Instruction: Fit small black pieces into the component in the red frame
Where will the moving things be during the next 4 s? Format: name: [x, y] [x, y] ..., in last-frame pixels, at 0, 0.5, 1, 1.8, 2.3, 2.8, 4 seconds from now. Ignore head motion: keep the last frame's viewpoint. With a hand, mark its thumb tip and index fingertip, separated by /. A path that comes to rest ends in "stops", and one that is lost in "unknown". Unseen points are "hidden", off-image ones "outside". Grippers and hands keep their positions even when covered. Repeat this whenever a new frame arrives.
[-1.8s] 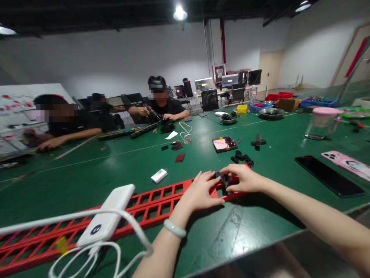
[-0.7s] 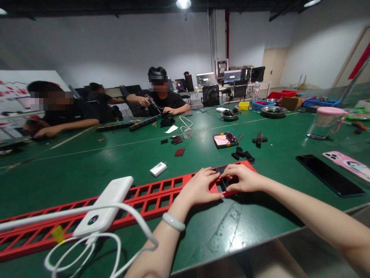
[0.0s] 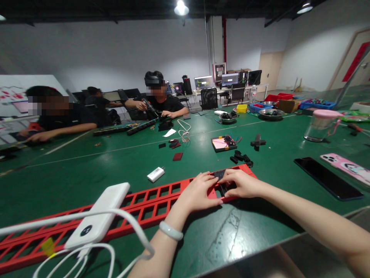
small black plastic piece: hidden hidden [249, 161] [248, 160] [247, 157] [247, 156] [229, 186]
right hand: [226, 197]/[220, 189] [223, 203]/[224, 194] [254, 162]/[247, 160] [249, 166]/[252, 164] [248, 159]/[245, 151] [246, 159]/[245, 156] [233, 196]/[227, 184]

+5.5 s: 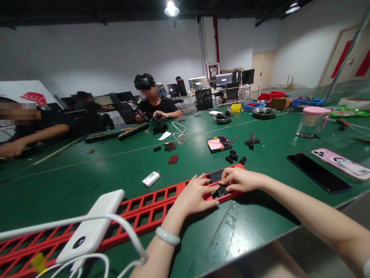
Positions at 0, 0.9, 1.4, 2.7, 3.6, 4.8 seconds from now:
small black plastic piece: [229, 160] [229, 162] [229, 160] [229, 184] [228, 187] [227, 189]
right hand: [227, 193]/[225, 192] [231, 162]/[226, 161] [231, 163]/[227, 163] [235, 192]/[227, 181] [233, 195]/[226, 185] [227, 171]/[225, 171]

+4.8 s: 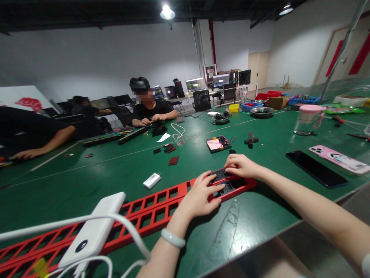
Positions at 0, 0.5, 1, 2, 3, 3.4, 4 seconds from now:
small black plastic piece: hidden hidden [241, 157] [233, 181] [231, 184] stops
right hand: [227, 170]/[225, 170] [238, 160]/[240, 156] [241, 161]/[238, 159] [237, 188]/[230, 175] [234, 189]/[226, 181] [233, 184]/[226, 176] [234, 158]/[227, 150]

